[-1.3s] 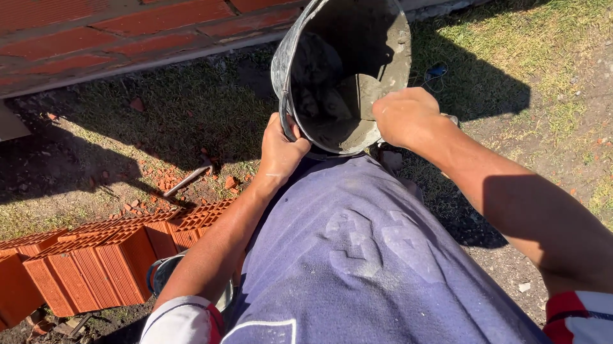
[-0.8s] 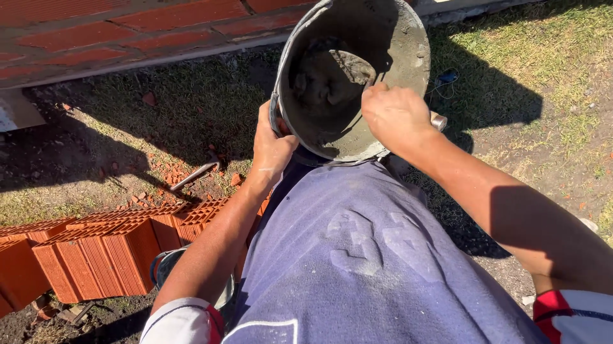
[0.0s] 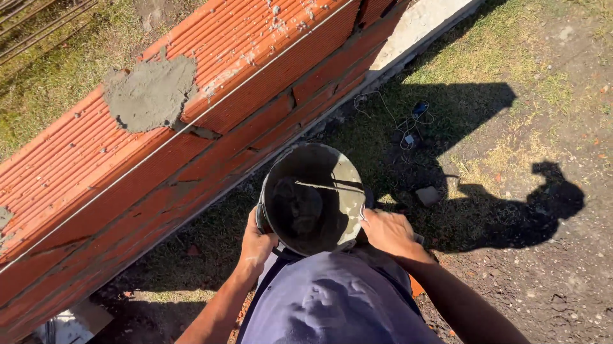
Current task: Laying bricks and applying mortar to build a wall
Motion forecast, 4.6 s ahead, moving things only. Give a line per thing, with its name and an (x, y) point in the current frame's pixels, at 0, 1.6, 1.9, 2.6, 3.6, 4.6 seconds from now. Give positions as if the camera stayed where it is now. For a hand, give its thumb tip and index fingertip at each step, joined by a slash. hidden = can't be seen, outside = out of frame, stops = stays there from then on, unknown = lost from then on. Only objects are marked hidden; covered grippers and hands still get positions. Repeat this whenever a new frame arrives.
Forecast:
black mortar bucket: (312, 199) (178, 313) outside outside (243, 269) (279, 242)
wooden-handled trowel: (347, 193) (252, 212) (252, 212) (252, 212) (295, 221) (323, 247)
left hand: (276, 240)/(269, 207) outside/(171, 338) outside outside (232, 326)/(208, 299) (232, 278)/(235, 238)

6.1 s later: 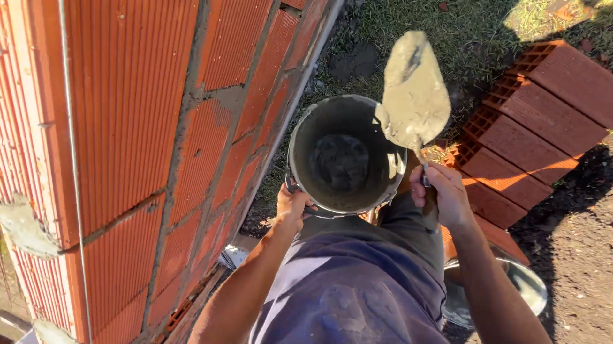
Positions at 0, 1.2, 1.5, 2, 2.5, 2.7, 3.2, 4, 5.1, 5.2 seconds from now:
black mortar bucket: (346, 156) (304, 160) (306, 161) (301, 163) (302, 164) (300, 162) (298, 161) (307, 149) (400, 108) (398, 109)
wooden-handled trowel: (418, 119) (324, 94) (306, 93) (281, 75) (268, 91) (304, 87) (297, 59) (340, 83) (392, 130) (389, 135)
left hand: (309, 205)/(301, 186) (278, 201)/(265, 183) (279, 201)/(266, 182) (270, 200)/(262, 179) (271, 201)/(260, 179) (270, 201)/(259, 177) (266, 200)/(252, 178) (278, 182)/(272, 161) (348, 140)/(345, 116) (348, 144)/(344, 119)
right hand: (425, 171)/(412, 182) (324, 120)/(316, 124) (321, 115)/(309, 119) (299, 100)/(286, 107) (286, 116)/(275, 126) (312, 122)/(302, 129) (280, 78)/(278, 87) (321, 141)/(313, 137) (397, 154)/(398, 161) (393, 157)/(398, 165)

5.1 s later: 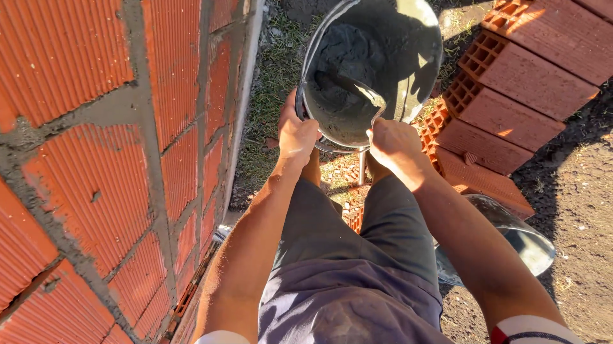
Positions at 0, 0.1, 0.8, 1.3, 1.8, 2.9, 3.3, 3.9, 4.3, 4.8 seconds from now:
black mortar bucket: (371, 69) (369, 71) (303, 94) (282, 123) (289, 115) (289, 102) (281, 117) (268, 128) stops
wooden-handled trowel: (367, 96) (363, 103) (360, 85) (298, 49) (304, 129) (370, 97) (315, 72) (253, 56) (216, 40) (184, 60)
left hand: (308, 126)/(300, 91) (310, 130)/(301, 95) (267, 150)/(249, 123) (252, 174)/(237, 147) (249, 167)/(236, 133) (250, 157)/(233, 125) (245, 164)/(228, 131) (239, 175)/(223, 144) stops
right hand: (375, 130)/(379, 135) (371, 134)/(379, 140) (356, 147)/(342, 151) (253, 97)/(251, 95) (319, 159)/(321, 157) (305, 142)/(302, 134) (279, 123)/(277, 118) (278, 84)/(267, 91) (243, 68)/(233, 83) (217, 92)/(208, 109)

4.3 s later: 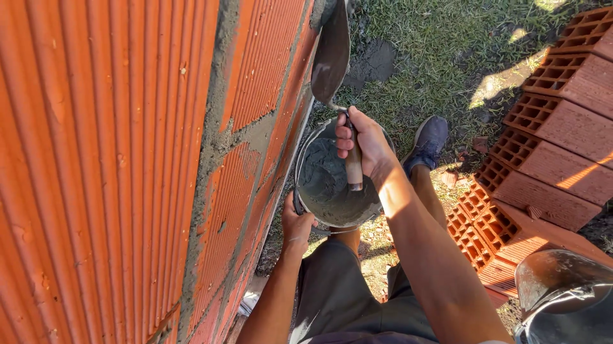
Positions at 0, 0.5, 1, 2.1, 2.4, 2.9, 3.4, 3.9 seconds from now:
black mortar bucket: (340, 174) (347, 173) (352, 175) (351, 162) (349, 177) (352, 169) (354, 161) (387, 126)
wooden-handled trowel: (329, 81) (310, 94) (306, 104) (345, 57) (340, 55) (336, 71) (547, 111) (438, 139)
left hand: (313, 222)/(293, 188) (317, 224)/(299, 188) (318, 223)/(301, 188) (318, 209)/(301, 177) (321, 222)/(302, 188) (318, 217)/(301, 181) (318, 211)/(299, 176) (348, 182)/(325, 142)
right hand: (349, 107)/(339, 121) (336, 124)/(323, 141) (335, 137)/(321, 156) (323, 84)/(319, 96) (312, 81)/(308, 96) (306, 109)/(304, 130) (468, 224)/(430, 227) (442, 199)/(449, 199)

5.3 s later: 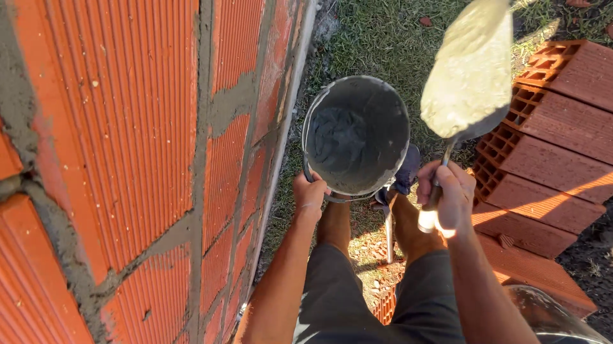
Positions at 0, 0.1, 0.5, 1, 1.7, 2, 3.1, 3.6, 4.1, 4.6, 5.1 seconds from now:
black mortar bucket: (355, 138) (348, 142) (328, 156) (328, 147) (346, 142) (343, 138) (334, 142) (324, 145) (326, 145) (333, 140) (336, 146)
wooden-handled trowel: (462, 105) (461, 92) (367, 70) (329, 65) (290, 62) (320, 66) (300, 45) (284, 53) (304, 45) (308, 77) (315, 34)
left hand: (324, 189)/(322, 183) (320, 191)/(316, 185) (300, 201)/(299, 195) (298, 197)/(298, 191) (312, 193)/(311, 187) (311, 191)/(309, 185) (302, 192)/(298, 185) (296, 196)/(291, 188) (296, 194)/(292, 187) (299, 191)/(294, 183) (304, 197)/(300, 189)
right hand: (437, 169)/(419, 174) (418, 142)/(403, 148) (329, 110)/(326, 116) (357, 96)/(345, 105) (321, 86)/(310, 100) (349, 88)/(338, 102) (323, 68)/(312, 80) (306, 79)/(295, 91) (330, 68)/(321, 82) (335, 101)/(325, 115) (302, 62)/(301, 70)

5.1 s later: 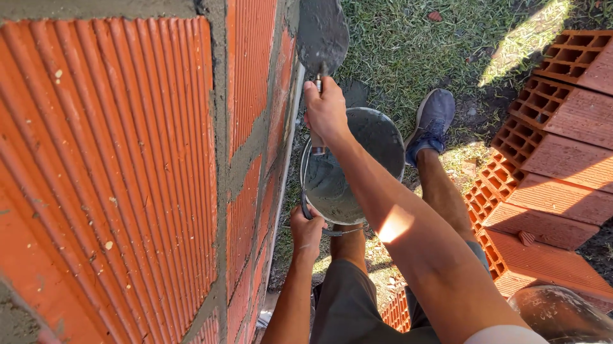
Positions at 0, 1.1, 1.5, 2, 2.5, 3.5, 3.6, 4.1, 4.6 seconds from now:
black mortar bucket: (351, 166) (350, 158) (390, 159) (545, 324) outside outside outside outside outside
wooden-handled trowel: (322, 53) (487, 158) (455, 159) (561, 164) outside outside hidden (536, 292) (477, 252)
left hand: (322, 223)/(316, 216) (317, 216)/(312, 208) (325, 225)/(328, 222) outside outside outside outside outside outside
right hand: (309, 85)/(308, 93) (414, 237)/(417, 213) (480, 241)/(485, 229) (560, 249)/(575, 237) outside outside unknown

